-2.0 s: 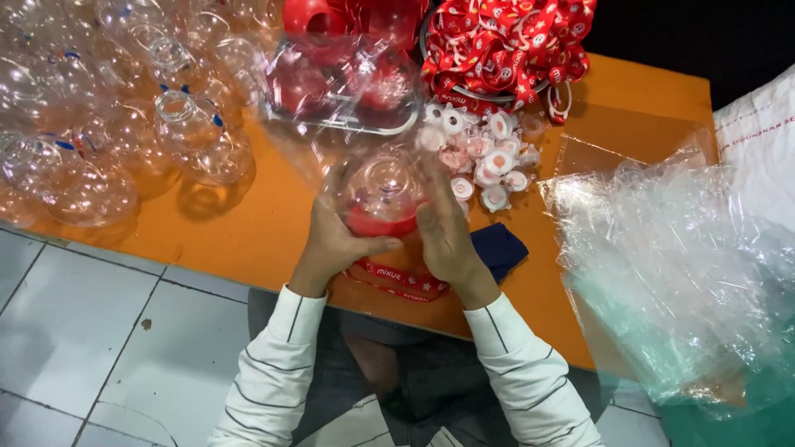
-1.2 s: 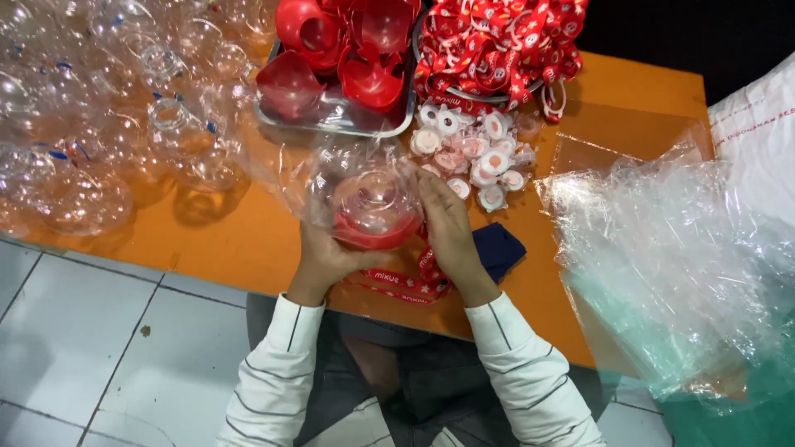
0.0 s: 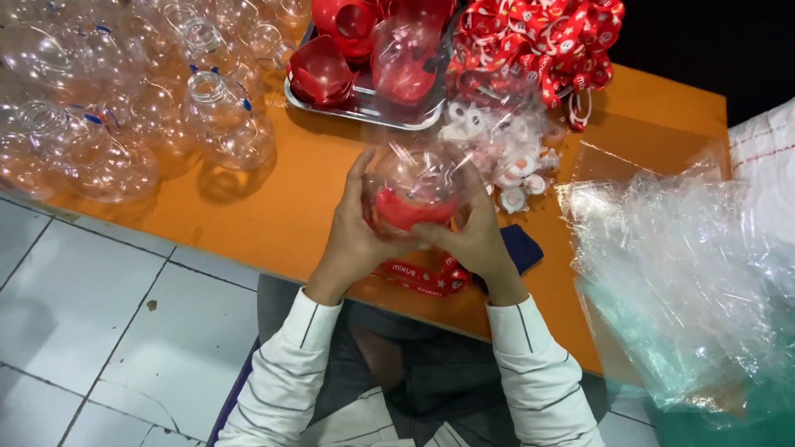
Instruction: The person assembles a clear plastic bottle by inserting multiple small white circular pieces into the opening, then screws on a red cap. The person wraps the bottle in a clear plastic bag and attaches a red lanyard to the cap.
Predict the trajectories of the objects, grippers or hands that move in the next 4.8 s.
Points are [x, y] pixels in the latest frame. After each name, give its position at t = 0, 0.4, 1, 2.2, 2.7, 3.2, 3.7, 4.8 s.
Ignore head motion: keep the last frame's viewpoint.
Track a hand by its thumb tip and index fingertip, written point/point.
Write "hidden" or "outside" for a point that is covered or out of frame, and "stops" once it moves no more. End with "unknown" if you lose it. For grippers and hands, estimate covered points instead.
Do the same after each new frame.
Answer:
clear bottle with red base and white cap: [416, 192] [455, 203] [454, 212] [434, 251] [419, 226] [443, 217] [432, 179] [410, 184]
clear plastic bag: [429, 124] [477, 124] [460, 137] [448, 172] [380, 163] [397, 167] [395, 185] [386, 191]
red printed lanyard: [425, 274] [432, 274] [437, 276] [419, 303] [423, 294] [443, 262] [455, 227] [409, 231]
left hand: [430, 248]/[372, 147] [411, 237]/[402, 182] [403, 228]/[398, 206] [398, 211]/[380, 171] [394, 226]/[378, 170] [401, 212]/[434, 191] [402, 200]/[426, 216] [381, 200]/[357, 147]
right hand: [413, 231]/[447, 151] [521, 169]/[470, 157] [511, 171]/[462, 159] [499, 236]/[488, 186] [453, 273]/[501, 202] [431, 269]/[512, 225] [444, 187]/[475, 144] [399, 174]/[412, 129]

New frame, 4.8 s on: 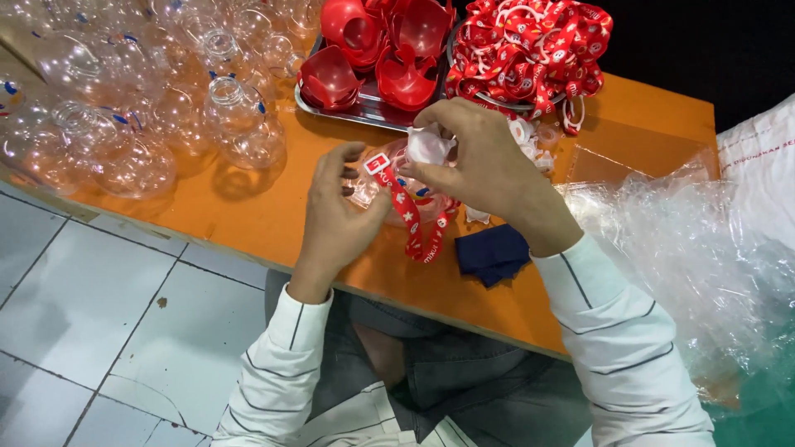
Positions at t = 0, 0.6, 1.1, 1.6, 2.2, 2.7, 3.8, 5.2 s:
clear bottle with red base and white cap: [414, 180] [401, 163] [375, 128] [346, 103] [376, 126] [393, 145] [415, 183] [427, 139]
clear plastic bag: [391, 186] [399, 179] [377, 156] [353, 136] [379, 150] [395, 165] [413, 198] [394, 139]
red printed lanyard: [412, 221] [412, 210] [426, 169] [383, 179] [386, 190] [399, 197] [402, 218] [417, 192]
left hand: [386, 195]/[364, 146] [427, 196]/[363, 90] [404, 164]/[337, 70] [386, 136]/[314, 53] [387, 148]/[343, 81] [411, 171]/[363, 87] [387, 194]/[380, 143] [398, 176]/[376, 160]
right hand: [403, 170]/[416, 129] [417, 178]/[456, 80] [480, 87]/[450, 82] [426, 144]/[403, 160] [427, 134]/[435, 151] [438, 136]/[438, 157] [421, 179]/[409, 133] [436, 145]/[454, 110]

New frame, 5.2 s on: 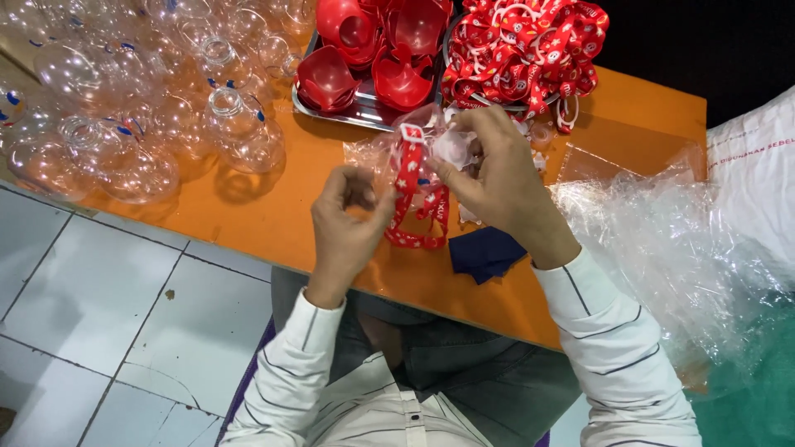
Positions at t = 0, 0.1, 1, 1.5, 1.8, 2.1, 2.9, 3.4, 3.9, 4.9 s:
clear bottle with red base and white cap: [422, 155] [413, 152] [416, 132] [435, 111] [435, 105] [434, 116] [415, 124] [439, 173] [423, 183] [440, 183]
clear plastic bag: [391, 155] [385, 153] [382, 116] [411, 87] [412, 75] [428, 93] [405, 104] [432, 167] [422, 181] [419, 160]
red printed lanyard: [412, 205] [411, 198] [421, 190] [451, 195] [455, 198] [439, 197] [437, 200] [444, 224] [433, 217] [440, 178]
left hand: [395, 189]/[375, 173] [410, 208]/[385, 198] [417, 208]/[381, 183] [419, 196]/[416, 197] [438, 179]/[409, 171] [422, 185]/[419, 187] [434, 187]/[437, 180] [421, 204]/[411, 206] [382, 189]/[381, 175] [379, 138]/[384, 141]
right hand: [431, 161]/[448, 128] [435, 154]/[455, 126] [461, 149]/[471, 145] [471, 153]/[458, 155] [459, 157]/[446, 162] [428, 177]/[426, 187] [430, 184]/[452, 174] [433, 184]/[428, 140] [450, 191]/[455, 152] [427, 191]/[465, 132]

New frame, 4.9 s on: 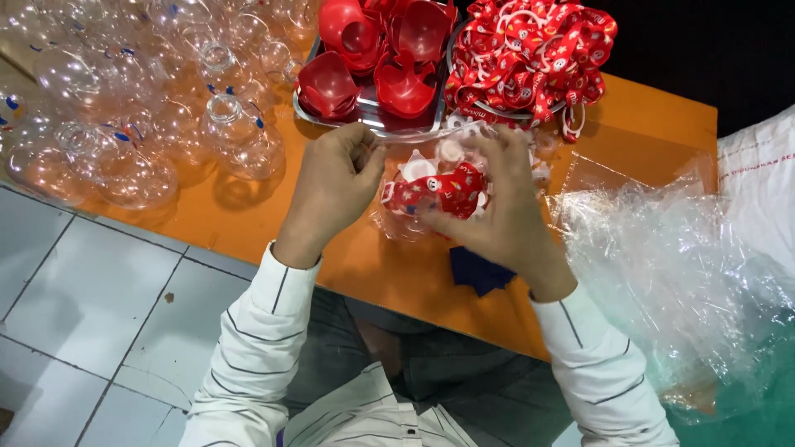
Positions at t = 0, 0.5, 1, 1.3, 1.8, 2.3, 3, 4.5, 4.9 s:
clear plastic bag: [416, 180] [432, 181] [434, 194] [429, 189] [432, 221] stops
red printed lanyard: [441, 192] [466, 179] [443, 163] [457, 165] [443, 155] [422, 135] [473, 104] [486, 95] [487, 84]
left hand: [379, 150]/[385, 153] [401, 147]/[408, 145] [436, 209]/[439, 128] [424, 214]/[413, 191] [424, 147]/[418, 148] [410, 85]/[424, 44] [444, 110]/[470, 76] [468, 118]/[498, 69] [455, 93]/[475, 78]
right hand: [427, 205]/[467, 146] [496, 164]/[478, 150] [467, 102]/[451, 86] [476, 105]/[467, 75] [445, 144]/[446, 95] [416, 199]/[430, 105] [492, 128]/[493, 118] [514, 58]/[517, 2] [497, 61]/[501, 11]

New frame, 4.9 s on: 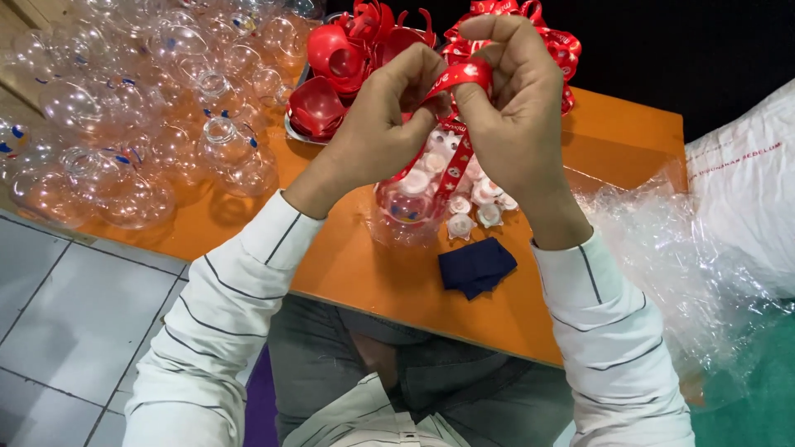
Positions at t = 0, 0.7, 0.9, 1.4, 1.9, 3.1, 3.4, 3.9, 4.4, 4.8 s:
red printed lanyard: [455, 99] [430, 105] [442, 113] [427, 120] [421, 110] [411, 105] [415, 98] [423, 105] [439, 116] [436, 143]
left hand: [428, 108]/[444, 95] [405, 90]/[431, 77] [414, 101]/[438, 90] [411, 98]/[423, 94] [414, 64]/[442, 51] [403, 55]/[427, 49] [402, 55]/[427, 50] [410, 68]/[434, 61] [433, 73]/[456, 61] [436, 93]/[452, 57]
right hand: [462, 80]/[460, 38] [456, 143]/[446, 138] [433, 165]/[428, 163] [444, 142]/[445, 137] [411, 160]/[408, 150] [411, 186]/[418, 161] [433, 170]/[426, 157] [453, 160]/[432, 134] [399, 128]/[415, 136] [437, 78]/[425, 79]

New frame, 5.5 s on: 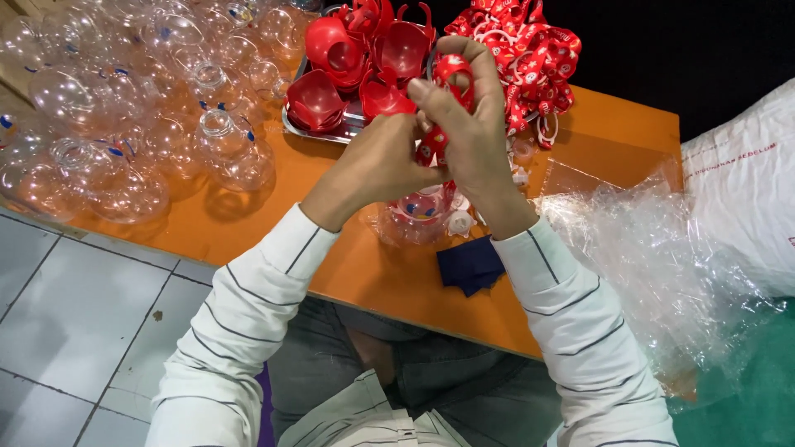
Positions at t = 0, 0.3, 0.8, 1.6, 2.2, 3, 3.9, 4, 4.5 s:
red printed lanyard: [440, 118] [450, 134] [434, 157] [420, 155] [413, 156] [395, 174] [396, 162] [401, 169] [414, 180]
left hand: [445, 175]/[417, 161] [428, 155]/[413, 159] [413, 155]/[415, 147] [420, 153]/[428, 143] [402, 158]/[407, 152] [388, 151]/[390, 140] [405, 164]/[400, 134] [395, 174]/[387, 157] [400, 178]/[396, 178]
right hand: [415, 85]/[436, 49] [433, 106]/[437, 86] [442, 163]/[430, 151] [437, 172]/[443, 164] [438, 161]/[429, 155] [418, 175]/[400, 154] [389, 184]/[404, 165] [393, 187]/[404, 170] [406, 193]/[411, 174]

